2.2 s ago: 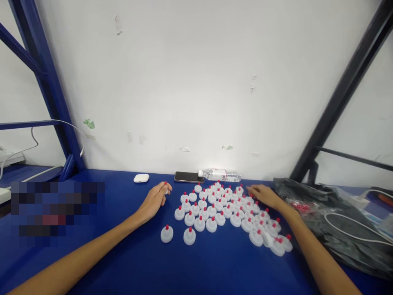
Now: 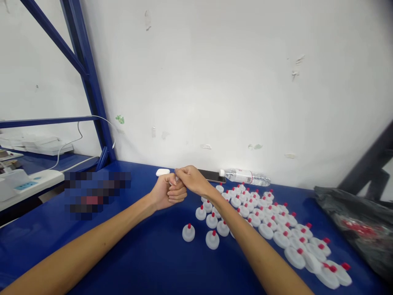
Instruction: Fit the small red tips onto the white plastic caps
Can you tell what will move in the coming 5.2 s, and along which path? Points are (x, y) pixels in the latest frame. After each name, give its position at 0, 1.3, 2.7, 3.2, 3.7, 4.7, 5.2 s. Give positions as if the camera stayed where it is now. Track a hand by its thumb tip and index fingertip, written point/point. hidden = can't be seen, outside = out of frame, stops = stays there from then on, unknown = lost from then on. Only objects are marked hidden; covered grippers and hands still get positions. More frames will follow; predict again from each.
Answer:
white plastic cap: (172, 183) (173, 182) (173, 180) hidden hidden hidden (181, 176)
left hand: (181, 182)/(169, 188) (182, 173)/(176, 187) (178, 177)/(173, 183) (180, 175)/(177, 180) (182, 168)/(172, 180) (187, 175)/(185, 185) (191, 177)/(189, 179)
right hand: (169, 173)/(174, 180) (170, 176)/(173, 181) (170, 174)/(173, 180) (169, 167)/(169, 173) (169, 170)/(171, 175) (179, 169)/(186, 181) (181, 171)/(186, 177)

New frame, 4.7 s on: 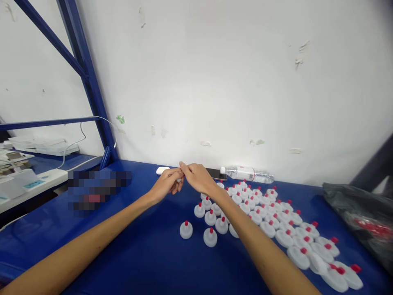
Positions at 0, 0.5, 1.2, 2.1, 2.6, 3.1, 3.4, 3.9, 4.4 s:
white plastic cap: hidden (179, 173) (177, 168) (170, 170) (179, 179) (176, 179) (183, 173) (187, 176) (187, 175)
left hand: (184, 172)/(182, 182) (188, 174)/(187, 176) (186, 172)/(182, 179) (175, 166)/(171, 174) (185, 172)/(187, 173) (180, 166)/(183, 174) (182, 172)/(181, 179) (185, 175)/(184, 181) (186, 170)/(179, 183)
right hand: (176, 167)/(184, 178) (179, 168)/(184, 175) (173, 163)/(174, 169) (170, 160)/(172, 167) (180, 162)/(182, 169) (173, 183)/(176, 176) (180, 177)/(182, 171) (181, 179)/(182, 173) (184, 180)/(181, 173)

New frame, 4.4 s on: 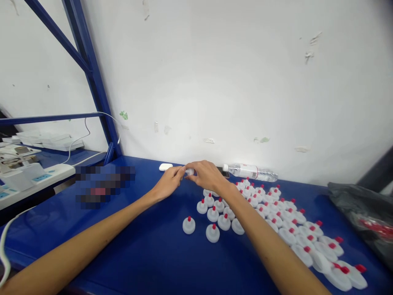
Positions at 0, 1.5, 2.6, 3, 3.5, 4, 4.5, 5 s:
white plastic cap: (190, 172) (199, 178) (199, 185) stops
white plastic cap: (207, 193) (207, 193) (196, 180) (185, 173) (183, 173) (179, 172) (184, 175) (197, 193)
left hand: (189, 167)/(182, 179) (189, 183)/(185, 190) (190, 181)/(191, 184) (195, 175)/(193, 176) (188, 169)/(186, 183) (181, 167)/(181, 176) (191, 175)/(190, 175) (201, 196)/(201, 191)
right hand: (187, 177)/(184, 170) (192, 174)/(197, 175) (196, 174)/(202, 176) (188, 166)/(193, 177) (181, 155)/(185, 168) (199, 179)/(207, 182) (205, 180)/(208, 186) (212, 186)/(214, 190)

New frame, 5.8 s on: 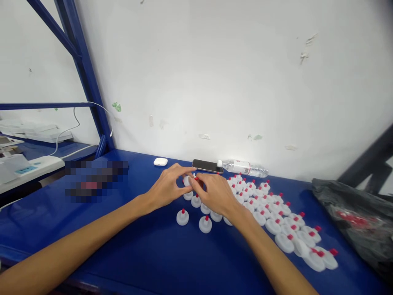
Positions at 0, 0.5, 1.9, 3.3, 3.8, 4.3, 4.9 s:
white plastic cap: (188, 181) (192, 179) (177, 182) (190, 173) (196, 178) (195, 178) (207, 172)
small red tip: hidden hidden hidden (191, 166) (192, 170) (190, 173) (180, 179)
left hand: (193, 185)/(196, 168) (200, 184)/(198, 186) (191, 169)/(191, 172) (195, 178)/(194, 163) (191, 173)/(190, 172) (193, 174)/(185, 187) (182, 177)/(181, 180)
right hand: (193, 179)/(201, 189) (197, 176)/(207, 186) (201, 165)/(200, 171) (185, 183)/(188, 169) (193, 181)/(191, 177) (189, 184)/(188, 174) (204, 173)/(205, 169)

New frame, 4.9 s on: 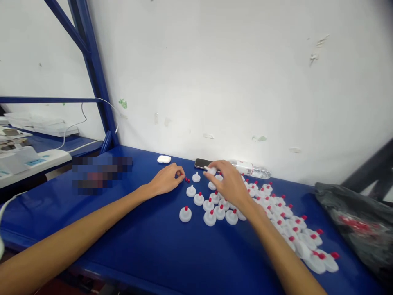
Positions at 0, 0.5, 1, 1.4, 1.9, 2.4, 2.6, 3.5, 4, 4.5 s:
white plastic cap: (211, 170) (202, 185) stops
white plastic cap: (185, 215) (185, 215) (192, 187) (199, 176) (201, 173) (223, 166) (215, 169) (185, 186) stops
white plastic cap: (199, 199) (199, 199) (199, 199) (199, 199) (199, 199) (199, 199) (199, 199) (200, 199) (195, 180) (198, 176)
small red tip: (186, 208) (186, 208) (190, 179) (192, 176) (194, 173) (188, 177) hidden hidden hidden hidden
small red tip: (200, 193) (200, 193) (200, 193) (200, 193) (200, 193) (200, 193) (200, 193) hidden hidden (193, 173)
left hand: (186, 175)/(184, 177) (193, 183)/(182, 187) (196, 187)/(193, 188) (196, 176)/(193, 181) (200, 170)/(190, 183) (191, 177)/(190, 180) (189, 179)/(191, 178) (185, 179)/(182, 183) (199, 184)/(198, 178) (199, 171)/(193, 175)
right hand: (208, 171)/(209, 167) (204, 180)/(203, 180) (199, 176)/(198, 177) (195, 180)/(194, 173) (201, 178)/(196, 169) (223, 169)/(219, 160) (214, 173)/(213, 164) (195, 192)/(201, 194) (198, 175)/(198, 176) (195, 181)/(193, 170)

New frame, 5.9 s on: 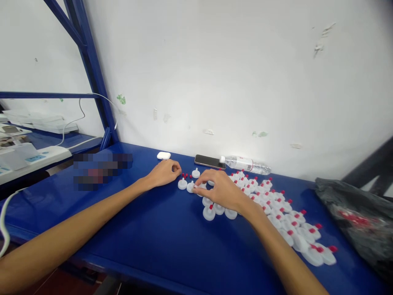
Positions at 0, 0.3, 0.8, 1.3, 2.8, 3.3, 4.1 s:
white plastic cap: (200, 189) (197, 197) stops
white plastic cap: (208, 202) (204, 188) (199, 175) (195, 165) (209, 173) (205, 190) (204, 192)
small red tip: hidden hidden hidden (191, 163) (181, 171) hidden hidden
left hand: (181, 171)/(181, 175) (180, 168)/(181, 174) (194, 171)/(195, 167) (198, 167)/(194, 164) (183, 172)/(181, 176) (182, 165)/(181, 174) (182, 163)/(183, 169)
right hand: (194, 189)/(195, 190) (200, 190)/(201, 189) (204, 175)/(203, 176) (192, 182)/(195, 160) (207, 173)/(206, 171) (202, 184)/(204, 186) (213, 182)/(217, 187)

